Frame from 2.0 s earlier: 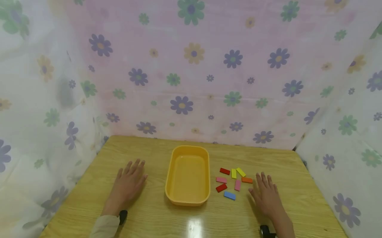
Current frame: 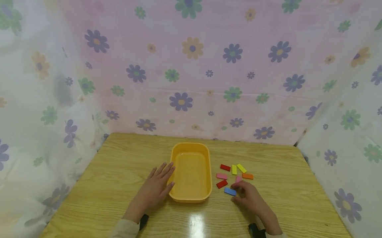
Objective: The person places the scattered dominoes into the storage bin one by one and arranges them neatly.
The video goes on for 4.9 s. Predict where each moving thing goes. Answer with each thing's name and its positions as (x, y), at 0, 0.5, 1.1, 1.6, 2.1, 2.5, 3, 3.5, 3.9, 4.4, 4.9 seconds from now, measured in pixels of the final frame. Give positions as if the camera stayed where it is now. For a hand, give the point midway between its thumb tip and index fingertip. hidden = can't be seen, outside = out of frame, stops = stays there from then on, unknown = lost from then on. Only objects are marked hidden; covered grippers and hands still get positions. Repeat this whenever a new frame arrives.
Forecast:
blue domino: (230, 192) (230, 191) (231, 192) (231, 194) (227, 193) (222, 195) (213, 196) (206, 188) (203, 180) (195, 160) (189, 152)
right hand: (227, 193) (225, 193) (226, 193) (227, 195) (223, 193) (222, 192) (215, 192) (207, 185) (204, 176) (195, 157) (189, 149)

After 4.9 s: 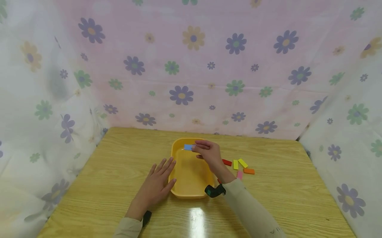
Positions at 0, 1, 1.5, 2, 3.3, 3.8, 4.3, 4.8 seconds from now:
blue domino: (190, 147) (185, 154) stops
right hand: (190, 144) (182, 151) (184, 152) (184, 152) (235, 161) (239, 172) (238, 179) (235, 177)

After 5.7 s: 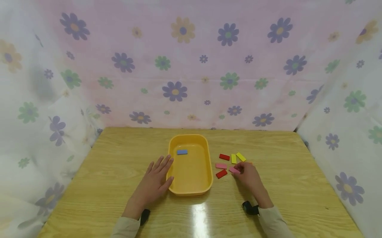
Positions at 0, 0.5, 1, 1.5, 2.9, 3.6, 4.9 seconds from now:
pink domino: (235, 171) (234, 169) (233, 171) (226, 172) (198, 153) (184, 156) (182, 157)
right hand: (230, 172) (229, 169) (228, 170) (222, 172) (197, 150) (183, 150) (185, 153)

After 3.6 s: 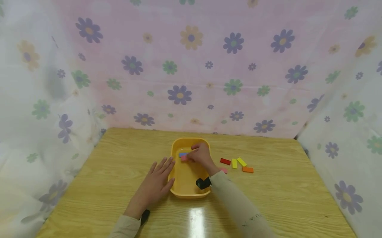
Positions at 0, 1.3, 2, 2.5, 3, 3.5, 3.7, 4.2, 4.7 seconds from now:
right hand: (185, 152) (186, 156) (186, 157) (187, 153) (190, 148) (199, 147) (206, 149) (228, 160) (247, 170)

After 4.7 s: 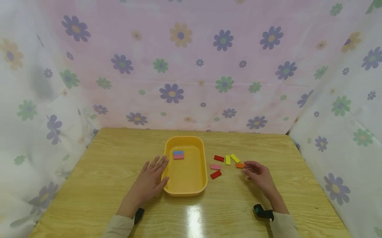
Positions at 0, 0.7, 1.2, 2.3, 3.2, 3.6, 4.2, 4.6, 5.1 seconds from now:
orange domino: (241, 166) (241, 166) (241, 166) (241, 167) (238, 173) (235, 175) (224, 178) (220, 177) (212, 176)
right hand: (240, 166) (241, 166) (238, 166) (236, 167) (233, 174) (230, 176) (221, 177) (220, 175) (212, 172)

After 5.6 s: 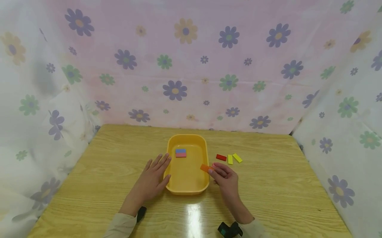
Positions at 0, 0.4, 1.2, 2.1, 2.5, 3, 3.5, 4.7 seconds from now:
orange domino: (207, 169) (199, 161) (183, 141) (182, 161) stops
right hand: (208, 166) (201, 159) (180, 140) (182, 154) stops

